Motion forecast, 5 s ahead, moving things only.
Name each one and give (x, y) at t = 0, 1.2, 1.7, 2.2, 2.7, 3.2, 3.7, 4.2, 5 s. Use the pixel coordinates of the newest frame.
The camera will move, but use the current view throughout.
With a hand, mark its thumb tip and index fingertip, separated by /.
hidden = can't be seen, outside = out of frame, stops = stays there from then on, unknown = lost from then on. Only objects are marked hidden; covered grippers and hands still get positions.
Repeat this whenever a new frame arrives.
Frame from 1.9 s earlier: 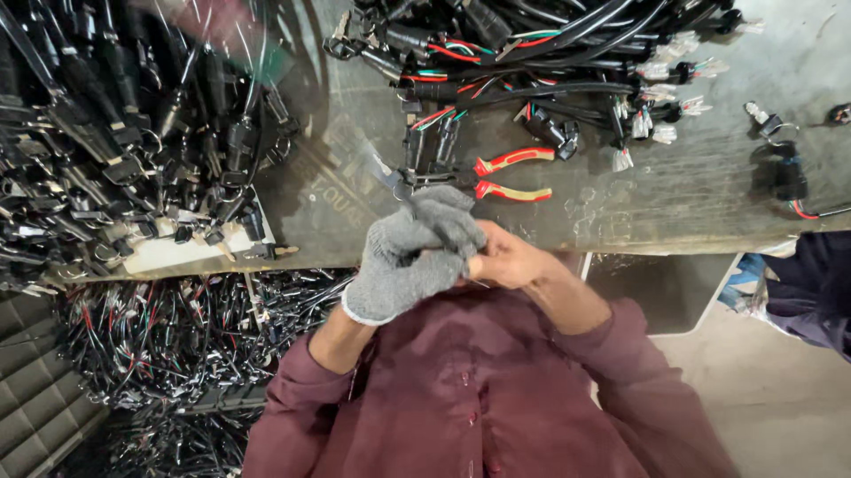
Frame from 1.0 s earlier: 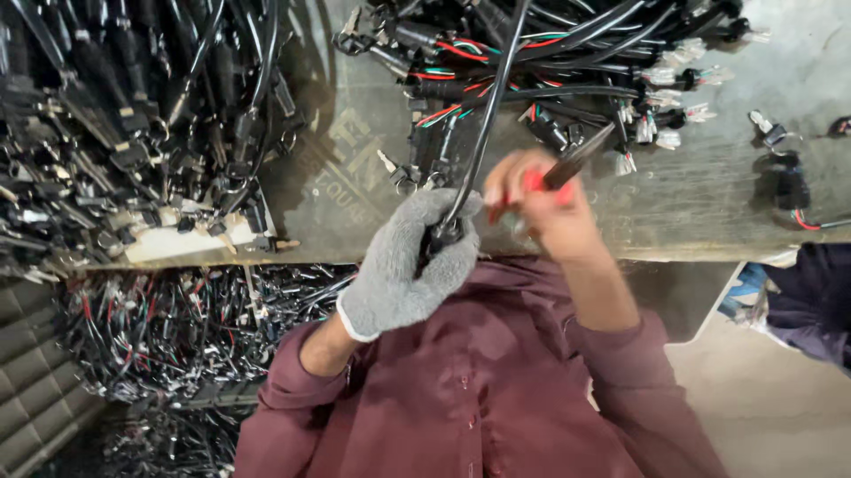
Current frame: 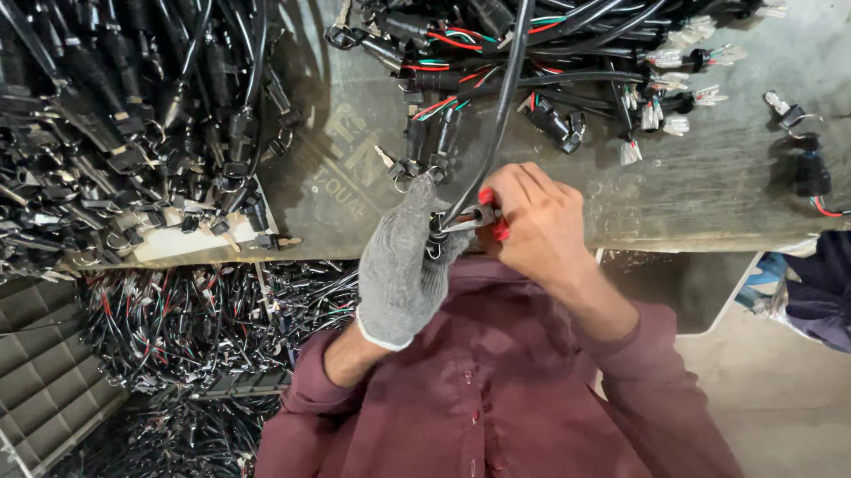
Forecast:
red and yellow pliers: (489, 218) (499, 233) (489, 181) (503, 174) stops
black key switch with cable: (455, 212) (478, 238) (326, 199) hidden hidden hidden hidden hidden hidden
black key switch with cable: hidden hidden hidden (440, 106) (439, 190) (488, 179) (410, 246) (523, 292) (428, 188)
left hand: (451, 245)/(423, 183) (476, 290)/(475, 205) (369, 199)/(306, 128) (419, 168)/(363, 91) (435, 194)/(432, 139) (466, 218)/(458, 180) (359, 207)/(349, 182) (528, 312)/(533, 303) (412, 199)/(415, 173)
right hand: (478, 226)/(488, 198) (458, 235)/(468, 207) (453, 200)/(491, 149) (495, 107)/(482, 108) (469, 203)/(464, 202) (473, 195)/(485, 200) (423, 252)/(437, 240) (727, 278)/(606, 320) (466, 219)/(457, 188)

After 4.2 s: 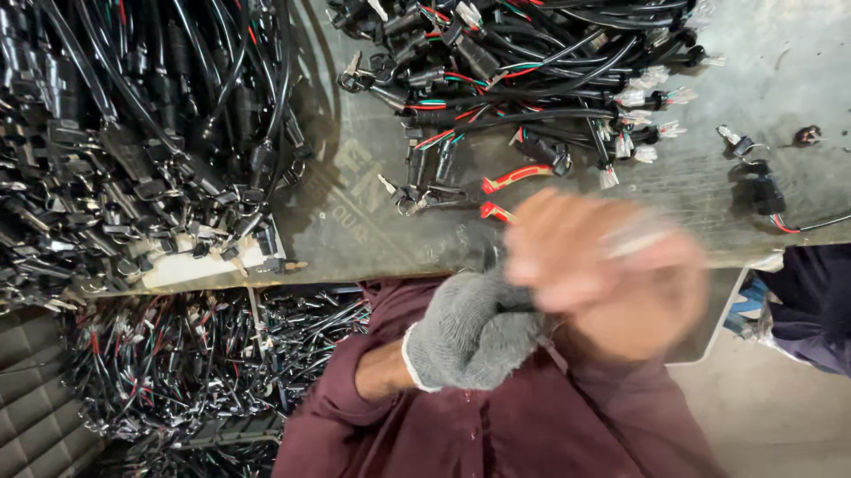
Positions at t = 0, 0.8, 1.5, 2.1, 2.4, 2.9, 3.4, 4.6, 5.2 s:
red and yellow pliers: (497, 195) (497, 195) (497, 195) (497, 195) (497, 195) (497, 195) (492, 201) (484, 241) (495, 246)
black key switch with cable: (521, 295) (428, 211) (433, 240) (446, 220) (431, 220) (435, 213) (442, 212) (452, 237) (454, 234)
left hand: (525, 323)/(530, 314) (416, 217)/(419, 195) (449, 253)/(423, 194) (459, 244)/(453, 222) (465, 255)/(467, 220) (451, 239)/(453, 224) (434, 240)/(440, 212) (462, 264)/(429, 209) (422, 264)/(428, 216)
right hand: (686, 247)/(595, 299) (463, 241)/(454, 214) (472, 247)/(455, 214) (467, 241)/(457, 241) (448, 241)/(447, 238) (460, 228)/(458, 207) (471, 224)/(499, 185) (468, 255)/(477, 227) (468, 258)/(486, 234)

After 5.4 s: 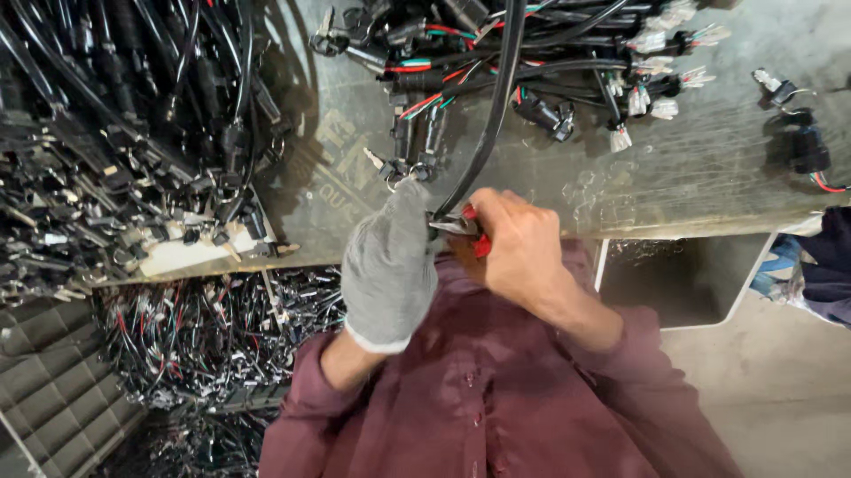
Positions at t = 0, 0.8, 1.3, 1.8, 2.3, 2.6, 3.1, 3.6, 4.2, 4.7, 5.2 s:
red and yellow pliers: (476, 230) (482, 223) (485, 234) (474, 171) stops
black key switch with cable: (445, 208) (452, 211) (466, 240) (72, 159) hidden hidden hidden hidden hidden hidden hidden
black key switch with cable: (406, 118) (406, 118) (406, 118) (406, 118) (467, 233) (486, 238) (459, 266) (468, 264) (442, 223) (418, 222) (443, 176)
left hand: (442, 240)/(410, 183) (454, 244)/(422, 176) (458, 286)/(461, 208) (135, 161)/(14, 118) (463, 258)/(473, 229) (465, 265)/(464, 232) (414, 233)/(431, 196) (480, 277)/(479, 228) (409, 256)/(439, 260) (434, 239)/(405, 200) (445, 237)/(439, 224)
right hand: (456, 233)/(473, 212) (482, 219)/(492, 203) (462, 250)/(464, 219) (476, 110)/(472, 82) (512, 167)/(557, 133) (567, 188)/(516, 189) (456, 285)/(457, 275) (520, 282)/(483, 247) (645, 41)/(533, 50) (465, 218)/(450, 188) (478, 206)/(459, 186)

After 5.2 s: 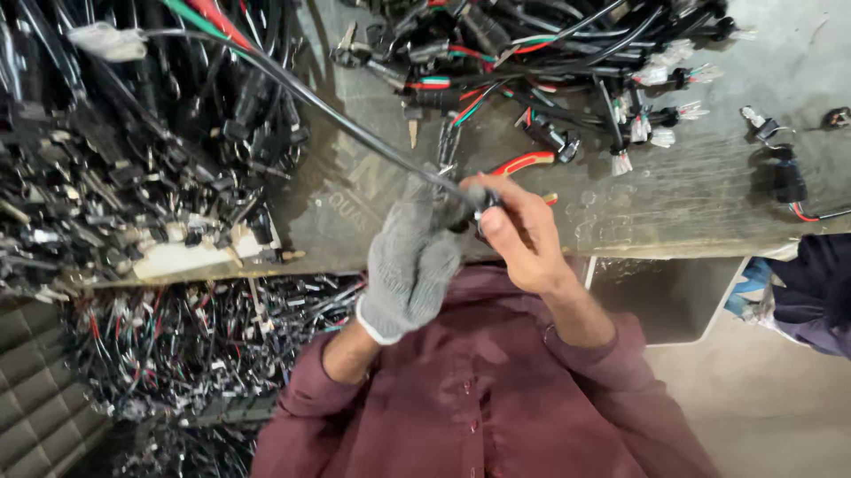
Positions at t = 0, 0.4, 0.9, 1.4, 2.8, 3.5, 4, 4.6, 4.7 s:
red and yellow pliers: (511, 174) (511, 174) (511, 174) (491, 193) (494, 227) (489, 247) (497, 240) (486, 181) (496, 183)
black key switch with cable: (452, 190) (453, 215) (425, 239) (400, 187) (456, 228) (457, 219) (482, 251) (216, 170) hidden
left hand: (454, 250)/(448, 236) (472, 262)/(474, 206) (469, 282)/(473, 259) (416, 207)/(423, 183) (464, 256)/(430, 200) (432, 247)/(426, 193) (475, 295)/(469, 218) (263, 196)/(173, 148) (212, 188)/(73, 149)
right hand: (485, 221)/(466, 201) (469, 233)/(450, 212) (465, 282)/(437, 258) (457, 241)/(485, 164) (477, 233)/(489, 208) (467, 252)/(491, 230) (447, 235)/(477, 214) (455, 202)/(479, 140) (526, 121)/(525, 80)

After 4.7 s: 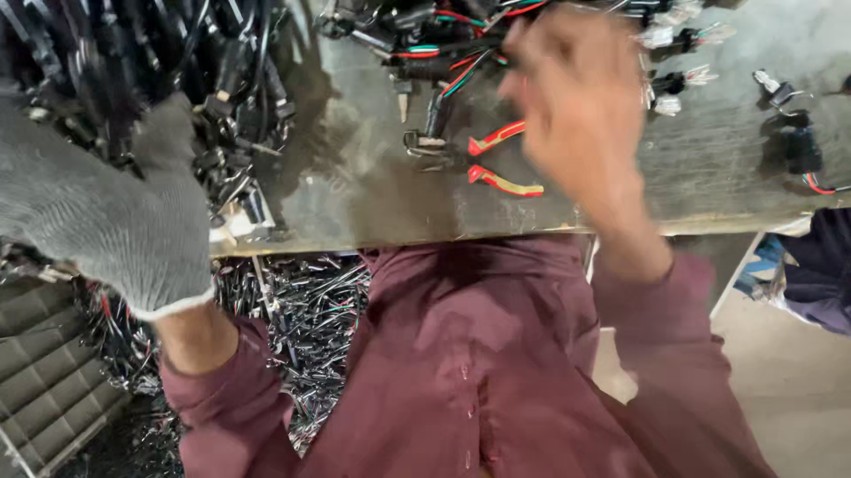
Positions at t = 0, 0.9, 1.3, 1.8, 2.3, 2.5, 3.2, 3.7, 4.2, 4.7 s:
black key switch with cable: hidden (466, 227) (422, 274) (405, 198) (511, 283) (531, 290) (408, 180) (433, 216) (455, 171) (447, 200)
left hand: (195, 166)/(49, 126) (430, 263)/(442, 244) (406, 243)/(431, 196) (439, 244)/(452, 214) (506, 305)/(512, 291) (530, 309)/(540, 295) (415, 184)/(401, 157) (453, 222)/(437, 194) (462, 214)/(437, 150) (470, 244)/(474, 207)
right hand: (519, 91)/(516, 45) (508, 197)/(455, 198) (416, 306)/(402, 278) (482, 247)/(477, 180) (556, 243)/(526, 252) (737, 186)/(640, 253) (460, 207)/(455, 173) (475, 206)/(464, 179) (484, 201)/(471, 183) (474, 226)/(439, 198)

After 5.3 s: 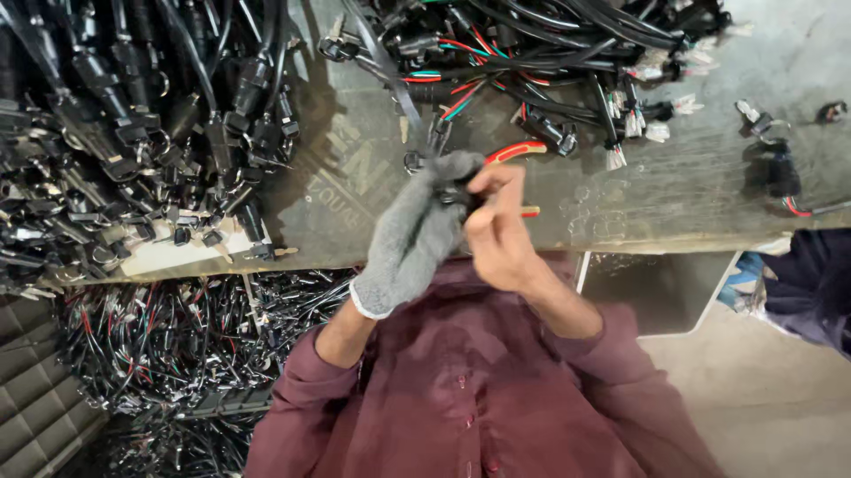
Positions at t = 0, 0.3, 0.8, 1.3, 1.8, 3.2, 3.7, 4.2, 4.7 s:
red and yellow pliers: (499, 173) (476, 184) (452, 242) (483, 221) (489, 223) (479, 245) (488, 238) (497, 181) (497, 181)
black key switch with cable: (436, 173) (399, 177) (418, 206) (451, 236) (457, 227) (479, 261) (468, 219) hidden hidden
black key switch with cable: (440, 131) (440, 131) (449, 146) stops
left hand: (449, 216)/(452, 176) (403, 207)/(405, 183) (406, 237)/(415, 208) (418, 268)/(424, 215) (452, 282)/(431, 199) (470, 315)/(470, 226) (462, 250)/(442, 171) (129, 168)/(13, 121) (475, 243)/(470, 184)
right hand: (464, 204)/(475, 172) (460, 204)/(480, 151) (459, 231)/(442, 256) (467, 223)/(466, 198) (458, 228)/(472, 205) (437, 241)/(467, 221) (479, 238)/(485, 217) (494, 137)/(508, 93) (509, 186)/(496, 182)

